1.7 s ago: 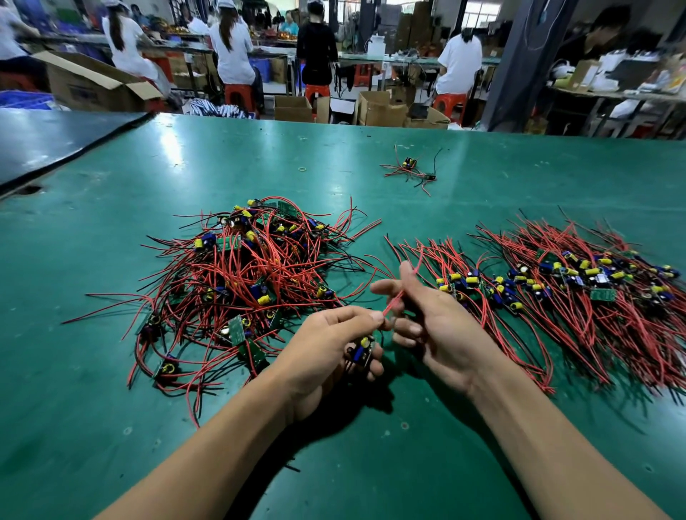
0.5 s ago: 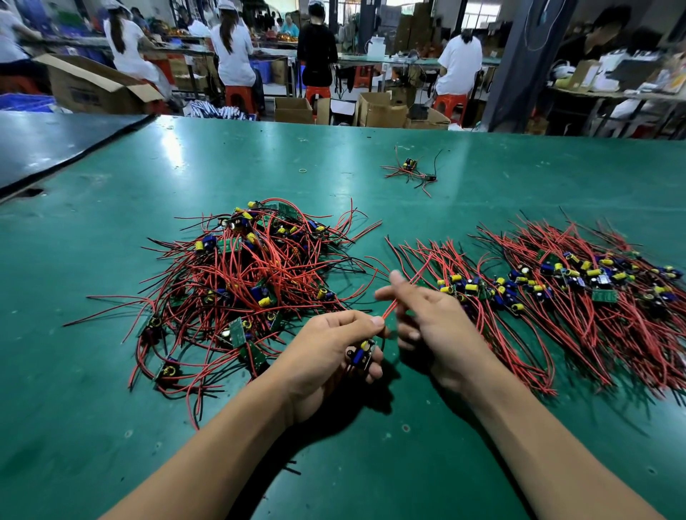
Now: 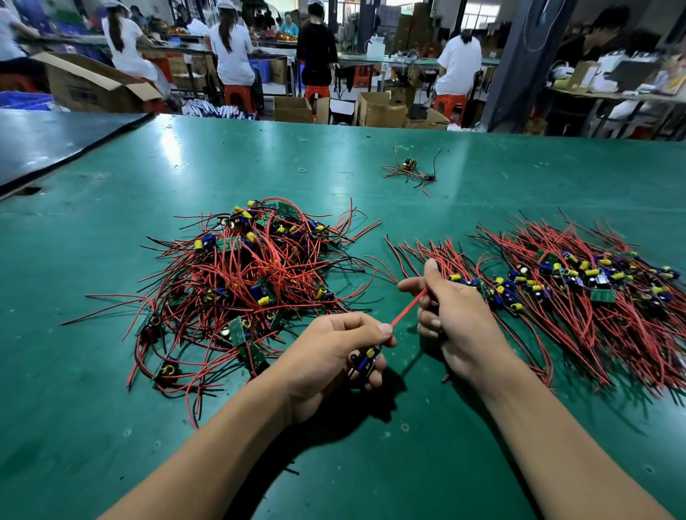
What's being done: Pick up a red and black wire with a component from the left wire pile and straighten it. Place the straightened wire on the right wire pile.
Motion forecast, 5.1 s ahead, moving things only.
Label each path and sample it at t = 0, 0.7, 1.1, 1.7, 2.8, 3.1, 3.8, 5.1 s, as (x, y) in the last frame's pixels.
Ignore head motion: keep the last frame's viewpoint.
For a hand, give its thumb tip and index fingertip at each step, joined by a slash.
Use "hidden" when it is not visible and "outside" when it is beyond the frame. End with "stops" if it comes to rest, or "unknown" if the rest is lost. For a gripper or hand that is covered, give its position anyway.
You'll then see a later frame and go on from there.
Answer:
small circuit board with red and black wires: (364, 361) (376, 318) (378, 316) (466, 287) hidden hidden hidden hidden
small circuit board with red and black wires: (325, 295) (325, 295) (325, 295) (325, 295) (375, 254) (359, 338) (372, 342) (367, 353)
left hand: (392, 332)/(390, 345) (341, 272)/(379, 294) (323, 267)/(373, 284) (392, 321)/(390, 344) (351, 303)/(364, 309) (365, 286)/(379, 312) (375, 318)/(381, 321) (381, 325)/(389, 332)
right hand: (426, 259)/(400, 291) (454, 243)/(394, 278) (369, 300)/(380, 284) (427, 282)/(437, 265) (436, 250)/(413, 251) (393, 286)/(377, 300) (374, 309)/(365, 293) (387, 277)/(377, 307)

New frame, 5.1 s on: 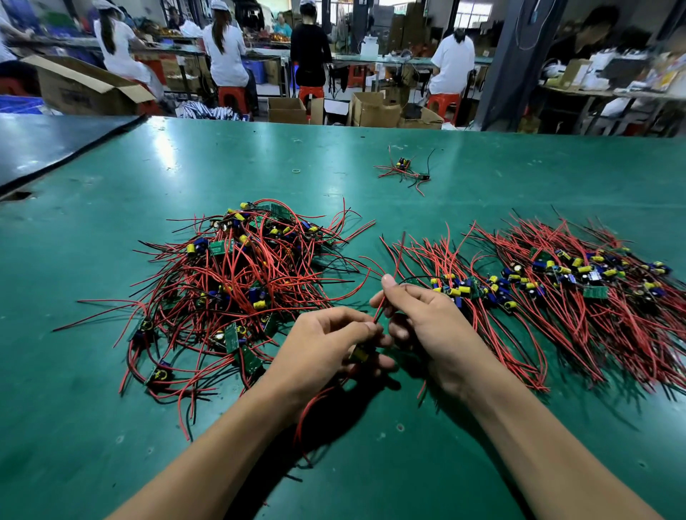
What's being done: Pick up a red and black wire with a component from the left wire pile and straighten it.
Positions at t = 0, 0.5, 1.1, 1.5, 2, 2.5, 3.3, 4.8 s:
small circuit board with red and black wires: (360, 354) (363, 368) (358, 373) (353, 369) (358, 367) (350, 367) (354, 371) (349, 305)
left hand: (374, 325)/(382, 332) (379, 333)/(385, 346) (376, 333)/(388, 341) (370, 326)/(378, 338) (380, 325)/(390, 339) (371, 319)/(376, 333) (378, 326)/(385, 340) (332, 292)/(328, 280)
right hand: (380, 277)/(370, 307) (374, 289)/(368, 317) (402, 264)/(393, 294) (361, 292)/(342, 331) (408, 263)/(368, 280) (367, 279)/(341, 312) (416, 264)/(401, 272) (358, 306)/(364, 323)

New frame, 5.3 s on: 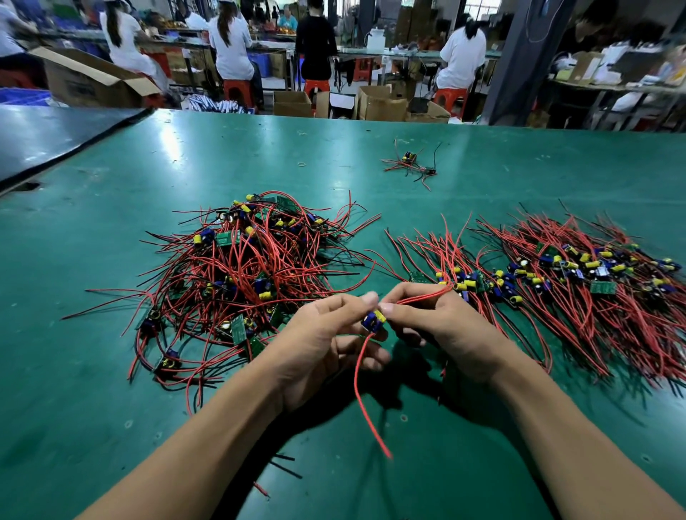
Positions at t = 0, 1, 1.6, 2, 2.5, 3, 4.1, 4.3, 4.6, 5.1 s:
small circuit board with red and black wires: (374, 321) (362, 353) (367, 352) (364, 350) (359, 352) (353, 349) (354, 351) (357, 354) (360, 361) (360, 364)
left hand: (379, 299)/(378, 313) (381, 322)/(391, 339) (384, 317)/(390, 339) (380, 311)/(386, 334) (386, 318)/(390, 339) (377, 314)/(393, 326) (384, 312)/(388, 338) (384, 314)/(389, 339) (381, 313)/(391, 324) (384, 321)/(391, 334)
right hand: (378, 309)/(383, 317) (365, 300)/(349, 305) (392, 268)/(378, 285) (374, 280)/(359, 302) (385, 274)/(372, 290) (400, 262)/(386, 288) (393, 266)/(381, 294) (399, 264)/(386, 288) (383, 274)/(366, 298) (384, 284)/(375, 297)

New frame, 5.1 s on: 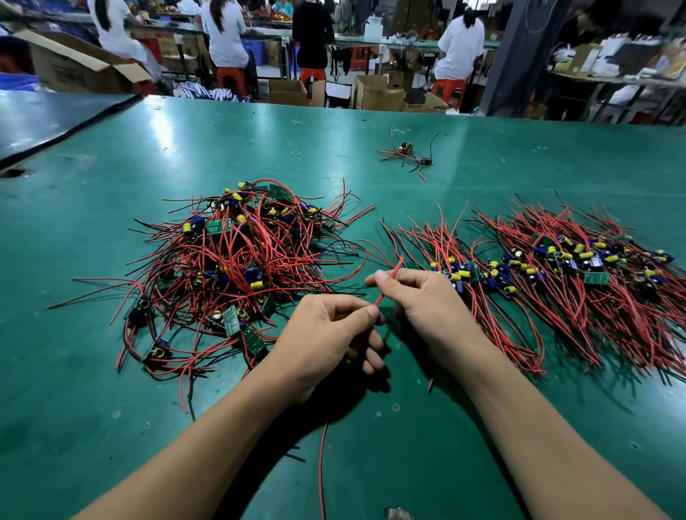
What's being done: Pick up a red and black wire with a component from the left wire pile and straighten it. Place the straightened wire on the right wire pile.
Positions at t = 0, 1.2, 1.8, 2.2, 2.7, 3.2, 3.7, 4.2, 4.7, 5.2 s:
small circuit board with red and black wires: (353, 353) (348, 356) (350, 354) (352, 346) (349, 318) (453, 264) hidden hidden hidden hidden
left hand: (376, 309)/(383, 323) (378, 312)/(385, 331) (381, 313)/(388, 331) (352, 274)/(378, 304) (304, 247)/(347, 256) (333, 284)/(339, 278) (331, 294)/(337, 296) (358, 285)/(366, 281) (344, 280)/(348, 260) (352, 308)/(346, 311)
right hand: (377, 272)/(369, 285) (386, 259)/(380, 281) (410, 248)/(394, 266) (426, 229)/(380, 265) (343, 287)/(366, 286) (428, 259)/(438, 252) (380, 291)/(387, 299) (355, 310)/(346, 276) (353, 288)/(341, 274) (394, 247)/(374, 254)

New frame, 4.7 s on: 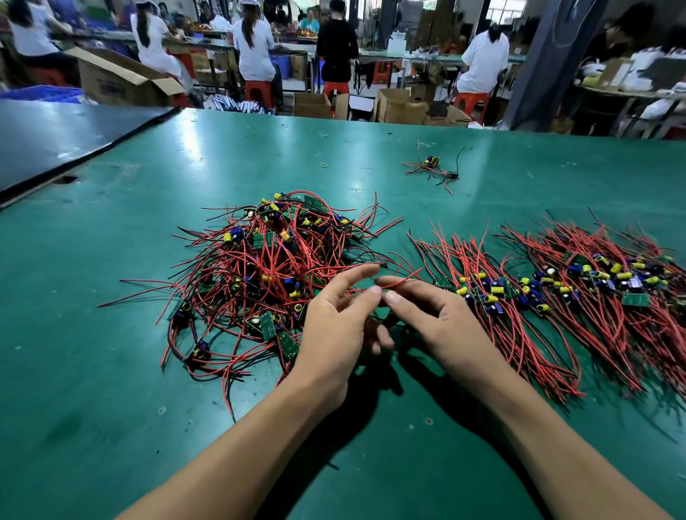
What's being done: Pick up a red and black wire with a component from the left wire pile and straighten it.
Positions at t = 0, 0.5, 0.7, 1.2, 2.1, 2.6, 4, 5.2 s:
small circuit board with red and black wires: hidden hidden (389, 267) (387, 280) (392, 281) (493, 246) (402, 343) (397, 362)
left hand: (379, 291)/(383, 272) (384, 319)/(379, 322) (363, 303)/(362, 301) (381, 281)/(391, 292) (386, 285)/(397, 281) (384, 288)/(387, 304) (409, 321)/(415, 328) (418, 334)/(423, 345)
right hand: (387, 299)/(376, 285) (429, 261)/(409, 267) (482, 239)/(458, 246) (486, 230)/(448, 290) (404, 281)/(390, 270) (497, 245)/(481, 232) (404, 286)/(391, 296) (436, 261)/(442, 305)

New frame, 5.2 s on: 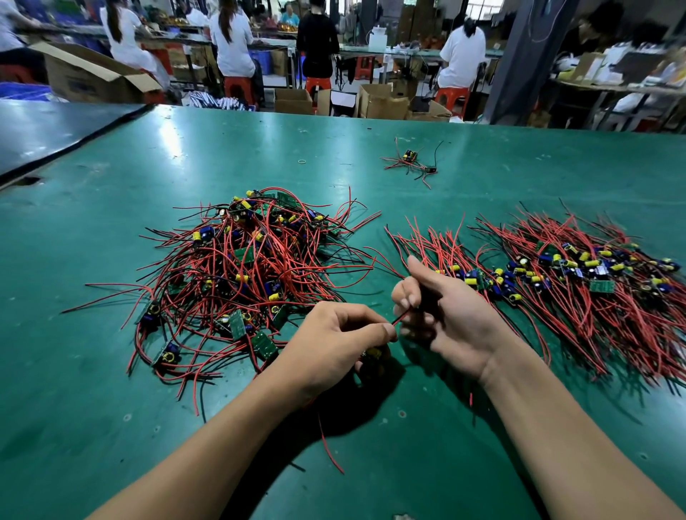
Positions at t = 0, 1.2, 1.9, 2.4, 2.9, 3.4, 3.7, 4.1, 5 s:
small circuit board with red and black wires: (371, 357) (361, 358) (357, 348) (359, 354) (370, 292) (356, 267) (361, 263) (370, 271) (372, 325)
left hand: (392, 328)/(396, 339) (384, 320)/(388, 337) (379, 313)/(383, 331) (382, 314)/(389, 331) (358, 281)/(364, 272) (343, 268)/(347, 260) (349, 269)/(351, 256) (358, 272)/(385, 287) (368, 314)/(378, 307)
right hand: (409, 255)/(414, 299) (428, 243)/(419, 281) (404, 260)/(395, 274) (441, 235)/(413, 265) (359, 325)/(367, 322) (368, 272)/(365, 294) (390, 261)/(382, 269) (390, 271)/(374, 283) (374, 290)/(370, 287)

